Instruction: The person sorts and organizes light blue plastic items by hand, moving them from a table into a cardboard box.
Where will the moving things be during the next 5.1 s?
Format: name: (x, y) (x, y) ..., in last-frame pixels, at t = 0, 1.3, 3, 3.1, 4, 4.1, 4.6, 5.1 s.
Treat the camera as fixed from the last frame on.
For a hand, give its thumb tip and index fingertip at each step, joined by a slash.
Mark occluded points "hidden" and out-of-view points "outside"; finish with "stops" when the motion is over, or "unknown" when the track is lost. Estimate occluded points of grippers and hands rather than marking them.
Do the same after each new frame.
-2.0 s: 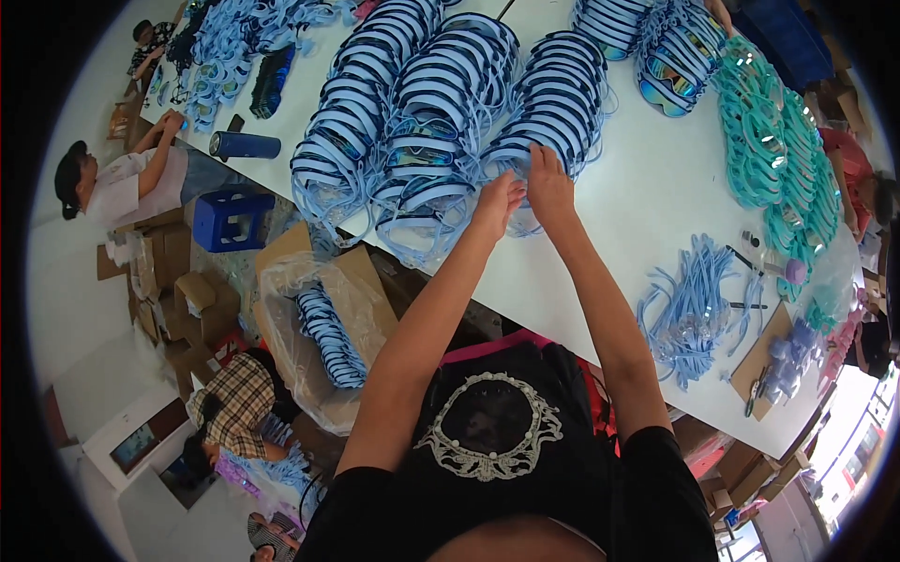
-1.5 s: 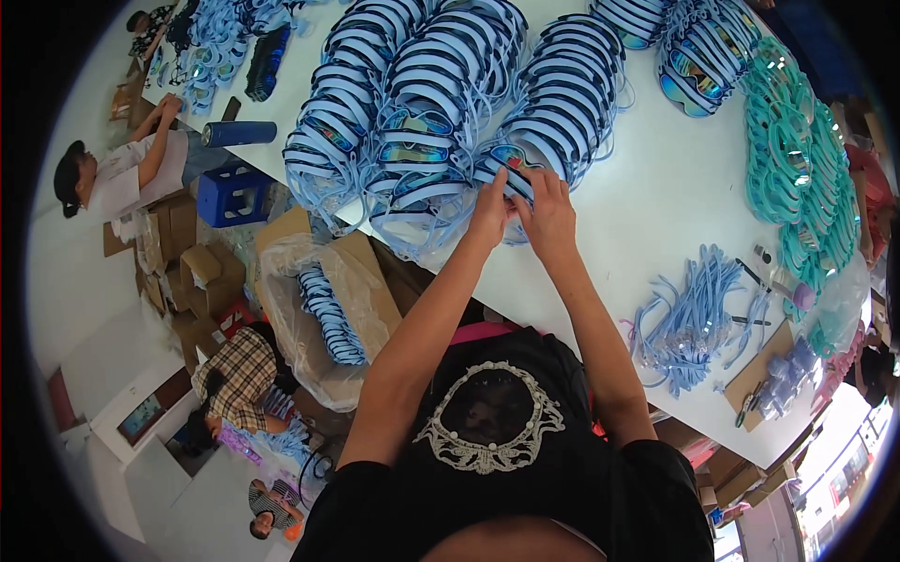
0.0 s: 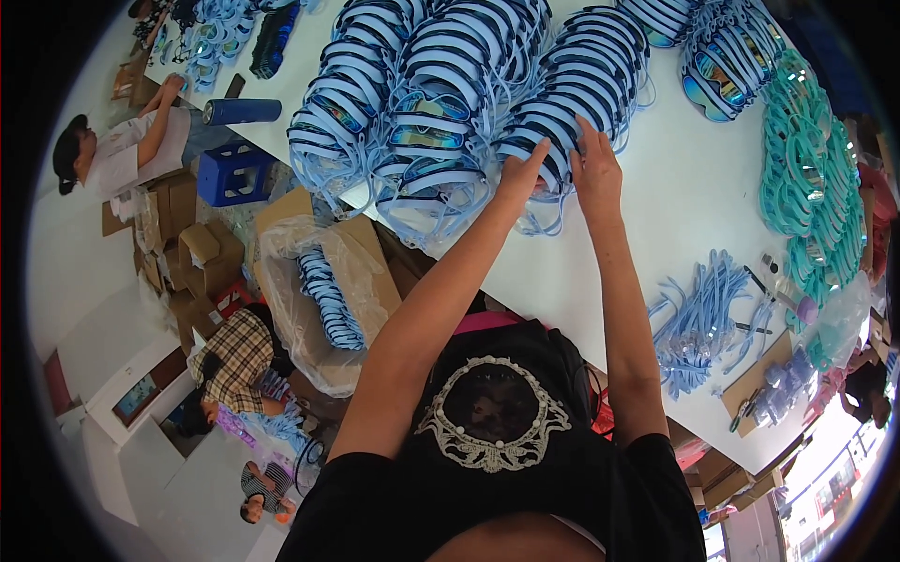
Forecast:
large stack of light blue goggles: (560, 115) (573, 115) (561, 149) (559, 163) (286, 304) (274, 302) (318, 284) (311, 278)
left hand: (548, 143)/(538, 148) (562, 150)/(564, 153) (563, 166)/(563, 168) (577, 189)/(572, 190) (314, 322)/(319, 303) (298, 316)/(300, 298) (328, 282)/(337, 271) (314, 278)/(323, 273)
right hand: (576, 148)/(581, 119) (591, 72)/(600, 51) (586, 121)/(607, 87) (594, 145)/(618, 106) (294, 285)/(270, 256) (273, 294)/(252, 269) (311, 273)/(304, 249) (297, 259)/(295, 235)

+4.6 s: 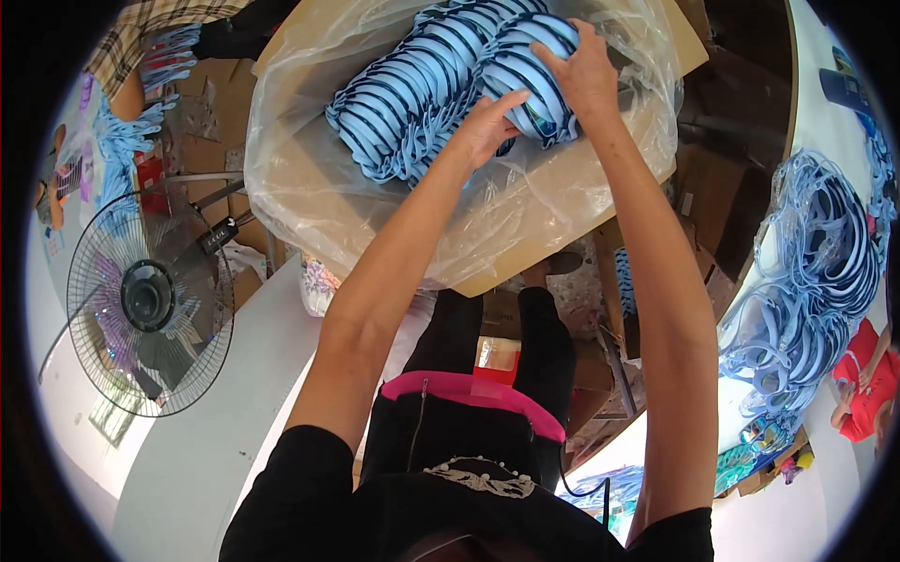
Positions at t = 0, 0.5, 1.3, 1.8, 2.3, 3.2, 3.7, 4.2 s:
large stack of light blue goggles: (532, 77) (521, 47) (546, 77) (551, 75) (569, 77) (816, 339) hidden hidden
small stack of light blue goggles: (787, 394) (787, 394) (787, 394) (787, 394) (787, 394) (787, 394) (780, 370) (726, 432)
left hand: (530, 91)/(532, 89) (531, 56)/(525, 63) (559, 92)/(541, 100) (554, 172)/(543, 151) (514, 169)/(516, 162) (712, 423)/(716, 422) (778, 399)/(770, 388) (724, 436)/(721, 421)
right hand: (532, 44)/(575, 21) (553, 7)/outside (553, 61)/(586, 34) (533, 88)/(523, 44) (503, 84)/(508, 41) (757, 426)/(763, 421) (791, 380)/(795, 381) (730, 434)/(726, 431)

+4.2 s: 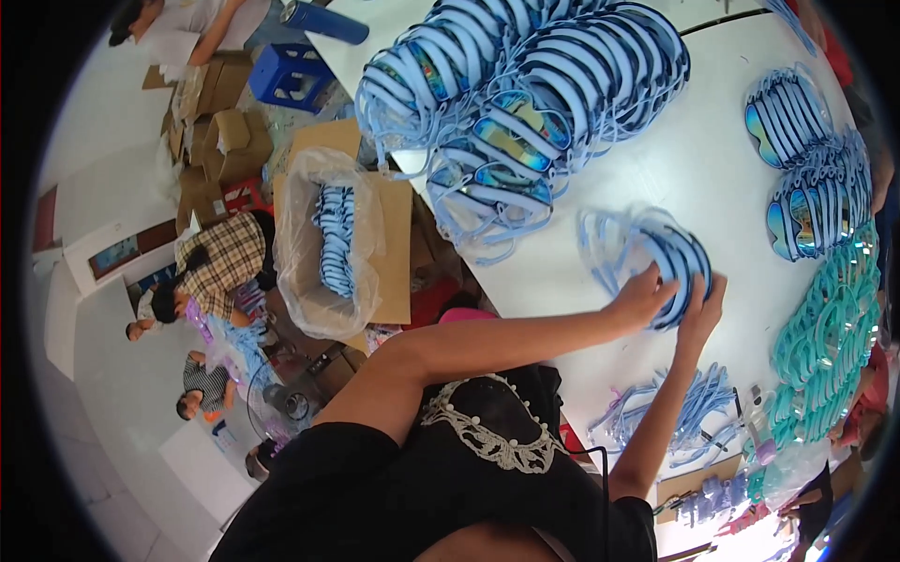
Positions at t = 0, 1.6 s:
small stack of light blue goggles: (669, 273) (626, 307)
bunch of light blue goggles with mirrored lenses: (516, 136) (507, 117)
left hand: (675, 279)/(671, 267) (508, 107)/(523, 121)
right hand: (700, 270)/(704, 270) (538, 148)/(561, 138)

